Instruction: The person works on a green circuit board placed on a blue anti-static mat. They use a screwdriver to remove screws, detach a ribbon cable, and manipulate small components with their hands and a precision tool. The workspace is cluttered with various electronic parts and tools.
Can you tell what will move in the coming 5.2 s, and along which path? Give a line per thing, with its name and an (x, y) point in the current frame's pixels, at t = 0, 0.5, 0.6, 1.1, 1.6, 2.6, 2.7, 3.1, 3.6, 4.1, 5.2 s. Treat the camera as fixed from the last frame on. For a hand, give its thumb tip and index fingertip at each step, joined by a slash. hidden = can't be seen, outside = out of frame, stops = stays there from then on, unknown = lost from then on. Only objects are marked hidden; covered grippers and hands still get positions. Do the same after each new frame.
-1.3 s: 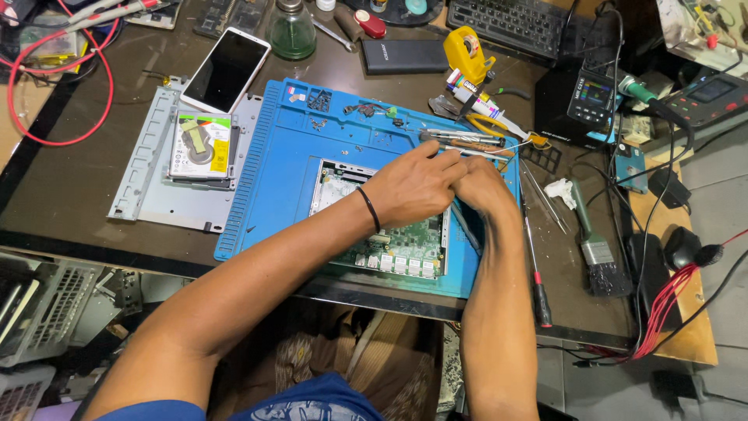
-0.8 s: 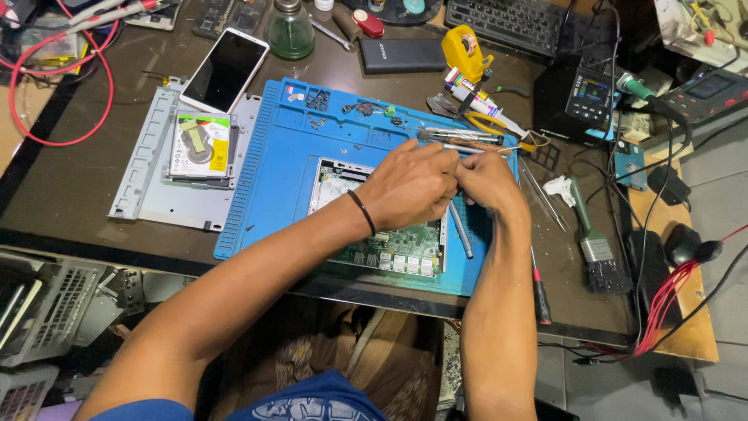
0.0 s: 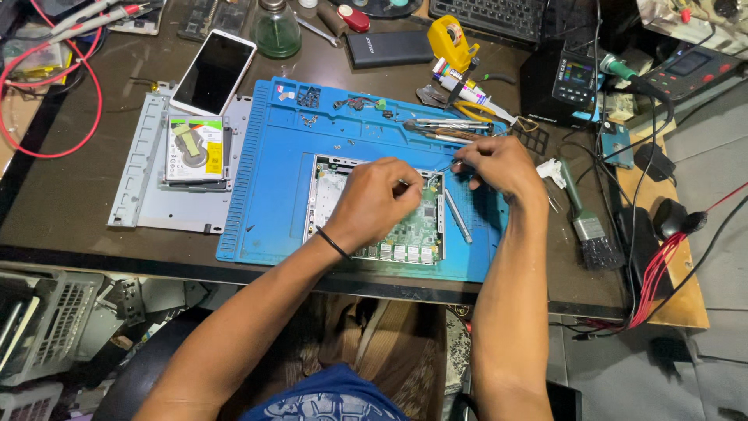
thin white antenna cable with amber tab: (437, 174) (437, 173) (437, 173) (438, 173) (445, 171) (436, 187) (437, 190) (425, 200) (379, 166) (361, 162) (382, 173)
left hand: (416, 185)/(420, 191) (417, 215)/(412, 220) (419, 217)/(410, 224) (405, 196)/(403, 200) (407, 193)/(406, 197) (412, 242)/(409, 246) (406, 238)/(405, 242) (385, 214)/(384, 215) (321, 160)/(323, 161) (293, 145)/(294, 141) (305, 131)/(307, 137)
right hand: (465, 157)/(458, 160) (474, 146)/(474, 141) (468, 153)/(471, 145) (483, 155)/(481, 146) (507, 155)/(504, 147) (438, 163)/(418, 157) (449, 169)/(425, 164) (440, 209)/(422, 198) (416, 176)/(411, 172) (406, 175)/(414, 185) (444, 156)/(435, 148)

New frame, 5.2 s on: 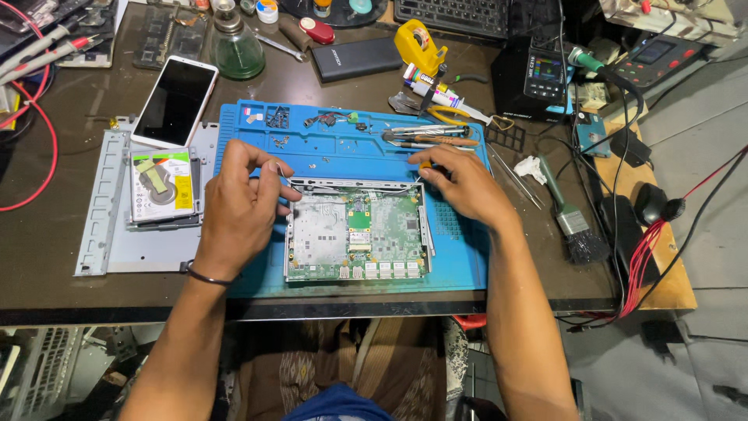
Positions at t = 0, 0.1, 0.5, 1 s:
thin white antenna cable with amber tab: (356, 193) (354, 193) (350, 184) (339, 178)
left hand: (271, 161)/(274, 166) (270, 153)/(277, 155) (271, 148)/(272, 147) (269, 152)/(268, 149)
right hand: (419, 168)/(409, 160) (416, 168)/(403, 150) (412, 169)/(407, 154) (371, 183)/(363, 180)

